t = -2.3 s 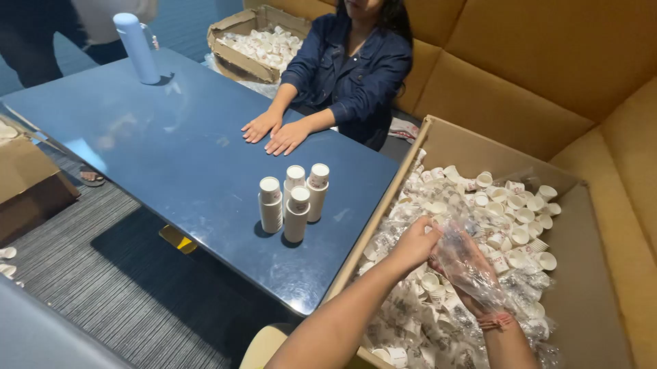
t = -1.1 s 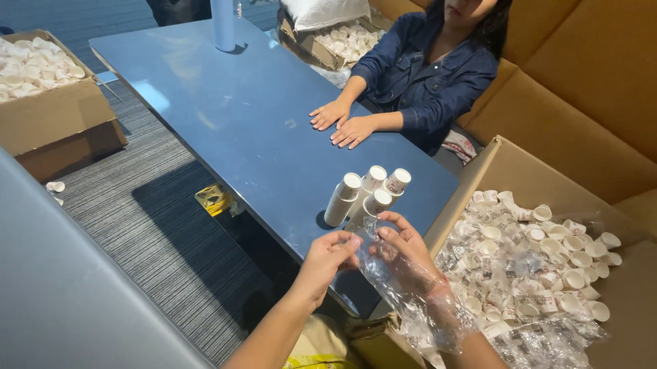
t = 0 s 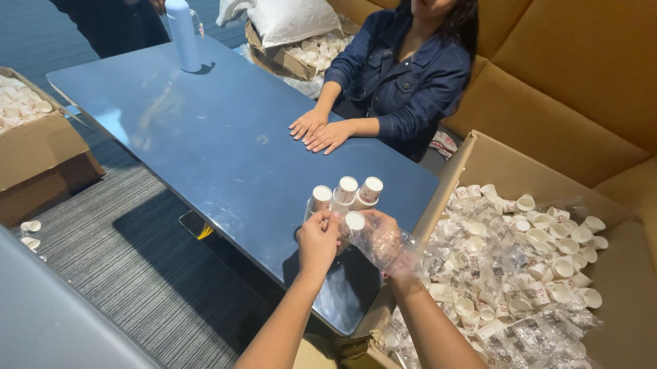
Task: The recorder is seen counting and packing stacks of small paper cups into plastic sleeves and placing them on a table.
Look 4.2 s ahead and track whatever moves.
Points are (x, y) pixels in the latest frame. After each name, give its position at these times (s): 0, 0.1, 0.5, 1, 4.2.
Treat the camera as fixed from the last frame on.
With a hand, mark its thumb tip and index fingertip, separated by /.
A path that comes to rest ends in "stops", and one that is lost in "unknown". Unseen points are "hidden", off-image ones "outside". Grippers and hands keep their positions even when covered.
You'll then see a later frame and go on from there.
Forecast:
clear plastic sleeve: (382, 244) (385, 233) (361, 223) (349, 227) (338, 233)
left hand: (337, 213)/(337, 220) (337, 215)/(336, 223) (334, 224)/(331, 232) (333, 240)/(328, 238) (355, 258)/(335, 237)
right hand: (357, 217)/(355, 217) (358, 227)/(357, 222) (362, 235)/(363, 226) (360, 242)/(361, 243) unknown

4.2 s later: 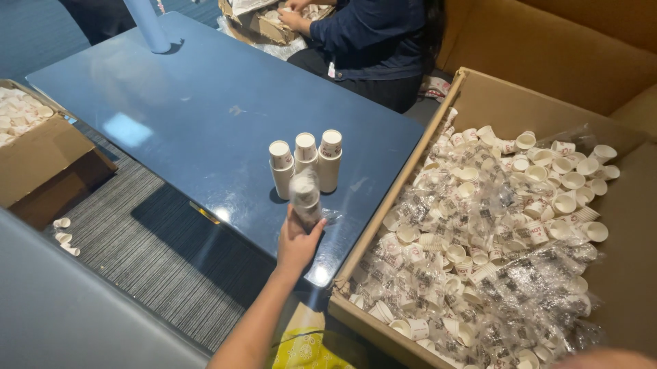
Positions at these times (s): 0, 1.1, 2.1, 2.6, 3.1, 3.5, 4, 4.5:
clear plastic sleeve: (306, 200) (475, 193) (477, 231) (472, 231) (479, 243) (486, 244) (498, 244) (480, 239)
stack of white paper cups: (306, 202) (475, 201) (473, 229) (468, 223) (475, 241) (484, 245) (492, 241) (478, 235)
left hand: (324, 223)/(304, 205) (493, 225)/(490, 213) (467, 215)/(468, 208) (466, 225)/(472, 206) (483, 238)/(494, 227) (482, 219)/(465, 184) (503, 250)/(500, 215) (495, 237)/(484, 202)

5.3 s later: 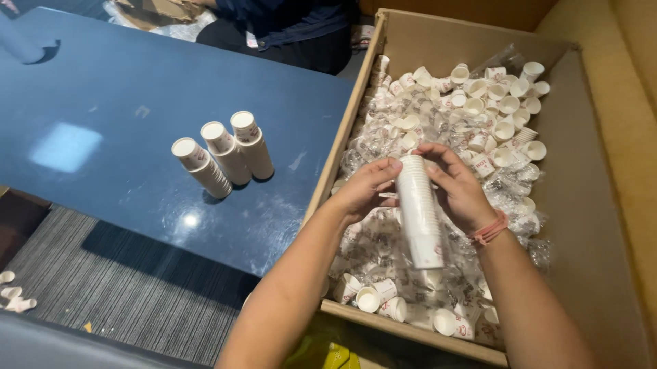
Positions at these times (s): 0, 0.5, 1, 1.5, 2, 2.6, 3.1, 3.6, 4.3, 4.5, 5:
clear plastic sleeve: (419, 212) (438, 157) (211, 213) (207, 203) stops
stack of white paper cups: (419, 212) (438, 157) (211, 213) (207, 203) stops
clear printed plastic sleeve: hidden hidden hidden hidden (415, 144) (419, 161) (419, 168) (412, 172) (424, 181) (420, 184) (415, 183)
left hand: (396, 161)/(405, 171) (396, 192)/(391, 152) (242, 235)/(211, 211) (235, 238)/(185, 228) (410, 160)/(408, 120) (413, 155)/(391, 155) (413, 157)/(407, 151) (403, 151)/(390, 140) (314, 119)/(286, 108) (269, 121)/(220, 120) (260, 123)/(231, 120)
right hand: (430, 169)/(421, 153) (413, 179)/(409, 183) (395, 222)/(388, 190) (367, 239)/(344, 227) (434, 151)/(433, 131) (435, 146)/(434, 131) (429, 152)/(422, 155) (420, 165)/(419, 152) (435, 158)/(438, 152) (430, 164)/(430, 156) (426, 169)/(427, 160)

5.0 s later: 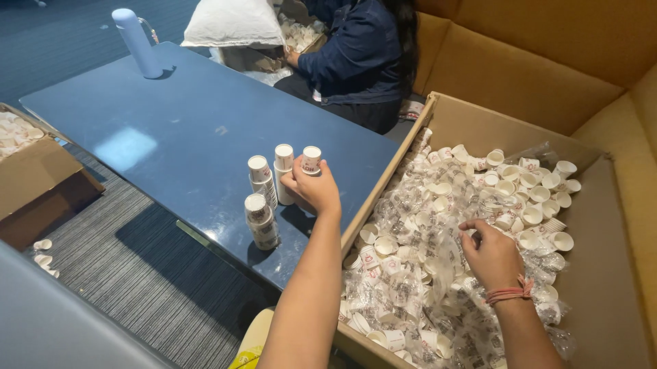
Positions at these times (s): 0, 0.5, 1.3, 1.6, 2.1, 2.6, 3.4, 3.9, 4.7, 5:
clear printed plastic sleeve: (449, 246) (449, 247) (457, 243) (473, 242) (495, 256) (500, 245) (533, 198) (540, 185) (524, 211) (527, 229)
stack of white paper cups: (311, 174) (314, 178) (357, 175) (439, 188) (473, 231) (466, 232) (462, 219) (466, 215) (460, 227) (463, 235)
left hand: (324, 165)/(302, 158) (330, 177)/(306, 172) (348, 191)/(344, 173) (422, 210)/(411, 180) (456, 257)/(449, 230) (451, 255)/(441, 230) (461, 249)/(443, 225) (449, 220)/(455, 202) (445, 215)/(460, 225) (454, 223)/(465, 239)
right hand: (461, 236)/(463, 228) (463, 236)/(463, 229) (473, 235)/(475, 227) (493, 229)/(494, 227) (509, 233)/(514, 214) (513, 220)/(520, 212) (476, 226)/(475, 216) (465, 225)/(465, 222) (527, 214)/(525, 203) (498, 220)/(502, 198)

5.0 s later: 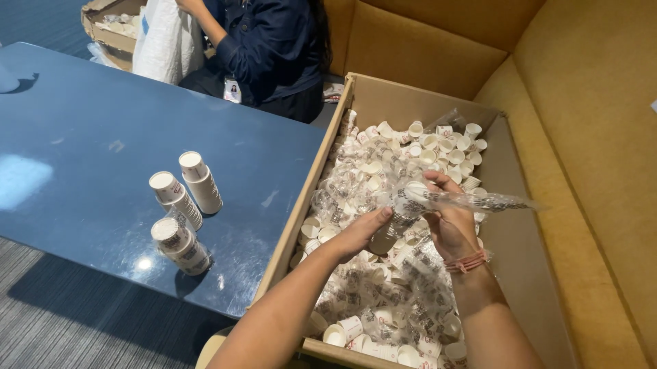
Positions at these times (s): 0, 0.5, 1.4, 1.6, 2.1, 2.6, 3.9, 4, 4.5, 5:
clear printed plastic sleeve: (452, 201) (453, 176) (458, 172) (463, 183) (429, 164) (414, 169) (366, 182) (371, 183) (372, 193) (389, 218)
stack of white paper cups: (398, 217) (395, 211) (401, 208) (409, 218) (402, 212) (400, 207) (378, 210) (381, 209) (385, 209) (390, 222)
left hand: (387, 207)/(401, 219) (381, 197)/(399, 215) (384, 204)/(392, 211) (391, 210)/(399, 216) (384, 202)/(388, 196) (381, 201)/(370, 196) (384, 204)/(392, 213) (391, 207)/(398, 216) (406, 220)/(410, 232) (371, 202)/(386, 215)
right hand: (426, 197)/(426, 175) (417, 209)/(415, 184) (421, 207)/(427, 178) (416, 210)/(423, 165) (388, 219)/(391, 196) (384, 214)/(385, 206) (397, 229)/(391, 192) (398, 224)/(395, 191) (407, 221)/(408, 211) (410, 211)/(410, 207)

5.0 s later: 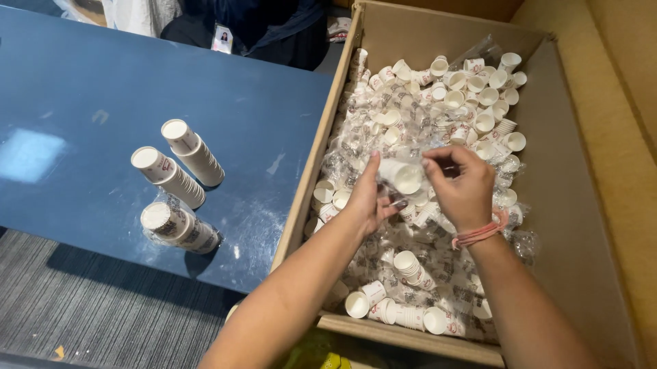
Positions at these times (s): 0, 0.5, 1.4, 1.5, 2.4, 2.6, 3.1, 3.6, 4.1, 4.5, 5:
clear printed plastic sleeve: (400, 172) (416, 178) (416, 149) (419, 143) (429, 157) (424, 147) (430, 163) (433, 159) (442, 161) (435, 170) (432, 167)
stack of white paper cups: (401, 176) (416, 186) (399, 167) (403, 161) (417, 171) (410, 162) (413, 169) (411, 165) (427, 168) (427, 176) (422, 177)
short stack of paper cups: (413, 270) (413, 270) (413, 270) (413, 270) (432, 259) (515, 179) (515, 137) (477, 155) (482, 156) hidden hidden
left hand: (379, 155)/(397, 169) (387, 193)/(390, 157) (401, 185)/(389, 151) (401, 186)/(392, 152) (412, 194)/(407, 156) (414, 184)/(402, 150) (399, 189)/(403, 154) (391, 186)/(397, 153) (404, 191)/(410, 159) (421, 198)/(414, 168) (435, 206)/(426, 172)
right hand: (425, 165)/(424, 159) (438, 158)/(440, 155) (425, 266)/(406, 248) (426, 281)/(404, 263) (439, 271)/(433, 259) (502, 200)/(507, 180) (496, 156)/(509, 137) (472, 165)/(479, 146) (472, 171)/(455, 162) (454, 203)/(438, 172) (447, 188)/(456, 177)

